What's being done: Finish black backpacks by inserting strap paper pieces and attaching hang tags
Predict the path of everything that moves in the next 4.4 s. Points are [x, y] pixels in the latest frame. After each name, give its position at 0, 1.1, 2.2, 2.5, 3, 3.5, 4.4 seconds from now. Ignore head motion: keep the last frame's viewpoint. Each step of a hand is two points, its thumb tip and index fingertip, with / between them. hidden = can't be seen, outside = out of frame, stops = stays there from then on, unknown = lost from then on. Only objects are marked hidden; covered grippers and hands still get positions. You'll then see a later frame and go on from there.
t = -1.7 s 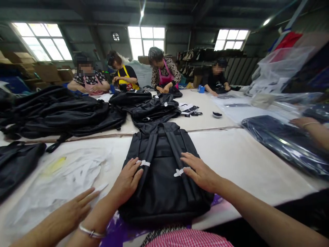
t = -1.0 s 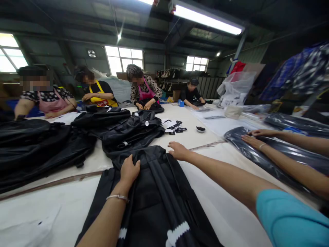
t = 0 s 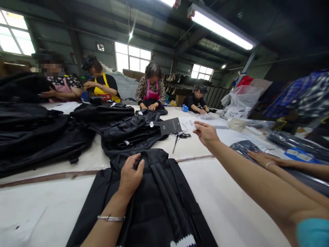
black backpack: [147, 204] [137, 226] stops
black and white hang tags: [177, 126] [123, 144] [117, 173] [122, 177] [134, 168] [134, 164] [137, 177]
left hand: [142, 161]/[141, 155] [120, 155]/[121, 155] [123, 155]/[124, 156] [124, 158]/[131, 154] [129, 161]/[130, 159] [140, 172]/[138, 178] [137, 182]/[130, 186]
right hand: [194, 125]/[194, 123] [131, 162]/[131, 146] [129, 169]/[122, 162] [136, 162]/[133, 164] [147, 147]/[146, 149] [149, 138]/[148, 139] [147, 140]/[147, 142]

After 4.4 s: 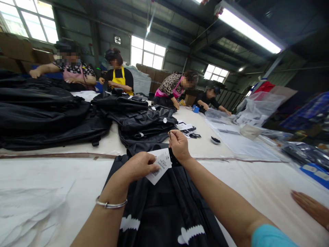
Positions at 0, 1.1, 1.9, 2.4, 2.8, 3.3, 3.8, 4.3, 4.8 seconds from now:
black backpack: [159, 204] [159, 204] [162, 173] [155, 186] [155, 196] [155, 198] [153, 200] stops
black and white hang tags: [159, 165] [174, 176] [175, 170] [176, 175] [176, 177] [163, 171] [159, 168] [168, 159] [163, 148]
left hand: [158, 169]/[151, 172] [172, 185]/[168, 187] [154, 144]/[154, 150] [154, 154]/[155, 152] [155, 155]/[157, 153] [148, 146]/[149, 149] [145, 143]/[146, 145] [148, 144]/[149, 147] [144, 140]/[145, 143]
right hand: [170, 133]/[169, 134] [164, 142]/[163, 144] [157, 153]/[155, 152] [158, 154]/[156, 155] [156, 155]/[154, 155] [153, 166]/[155, 157] [161, 184]/[160, 165] [171, 162]/[171, 165] [168, 148]/[166, 142]

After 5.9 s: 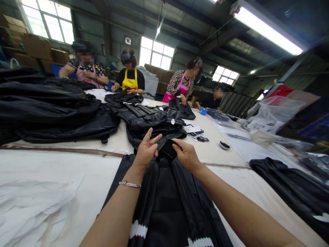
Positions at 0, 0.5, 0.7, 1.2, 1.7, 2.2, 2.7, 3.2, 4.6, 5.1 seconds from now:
black backpack: [164, 204] [164, 204] [164, 204] [164, 204] [166, 209] outside outside outside [184, 227] [181, 238]
black and white hang tags: [169, 150] [166, 146] [164, 144] [162, 137] [185, 148] [181, 155] [184, 158] stops
left hand: [160, 145]/[151, 128] [168, 154]/[158, 127] [162, 144]/[151, 128] [161, 137]/[153, 126] [168, 153]/[169, 147] [179, 155]/[175, 146] outside outside unknown
right hand: [174, 145]/[170, 141] [167, 145]/[167, 142] [179, 139]/[173, 137] [164, 145]/[163, 146] [198, 168]/[197, 165] outside/[239, 246] outside outside outside unknown

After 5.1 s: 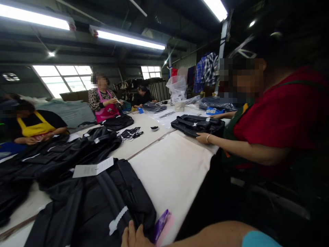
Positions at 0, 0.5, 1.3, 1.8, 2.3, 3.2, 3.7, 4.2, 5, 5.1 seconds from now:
black backpack: [87, 235] [90, 243] [95, 240] outside [88, 243] outside [86, 199] [91, 243] [97, 235] [96, 238]
black and white hang tags: [94, 168] [94, 168] [94, 168] [94, 168] [94, 168] [85, 164] hidden hidden hidden hidden

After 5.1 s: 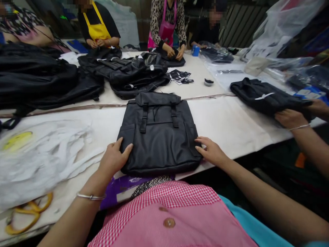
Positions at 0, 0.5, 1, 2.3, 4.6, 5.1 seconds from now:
yellow-handled scissors: [28, 210] [28, 210] [28, 210] hidden [8, 209] [9, 229]
left hand: [131, 145]/[122, 138] [142, 173]/[149, 154] [135, 164]/[148, 159] [136, 154]/[145, 154] [43, 201]/[42, 200] [25, 230]/[10, 244]
right hand: [198, 145]/[196, 138] [182, 170]/[170, 152] [187, 159]/[175, 158] [181, 140]/[174, 142] unknown

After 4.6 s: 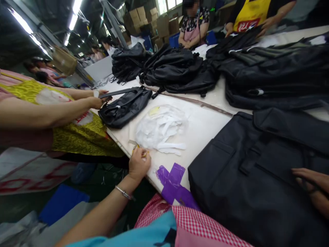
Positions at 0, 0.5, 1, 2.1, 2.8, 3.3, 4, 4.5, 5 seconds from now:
black backpack: [267, 175] [267, 175] [267, 175] [267, 206] [277, 205] [294, 205] [294, 205] [264, 195] [261, 190]
yellow-handled scissors: [140, 150] [134, 158] [124, 163] [325, 193] [286, 172] [302, 175] outside outside outside
left hand: [148, 154]/[148, 153] [137, 159]/[132, 160] [131, 160]/[132, 157] [241, 145]/[236, 147] [241, 142]/[236, 145] [238, 137]/[229, 142] [225, 191]/[229, 182] [282, 139]/[283, 127] [263, 133]/[260, 124]

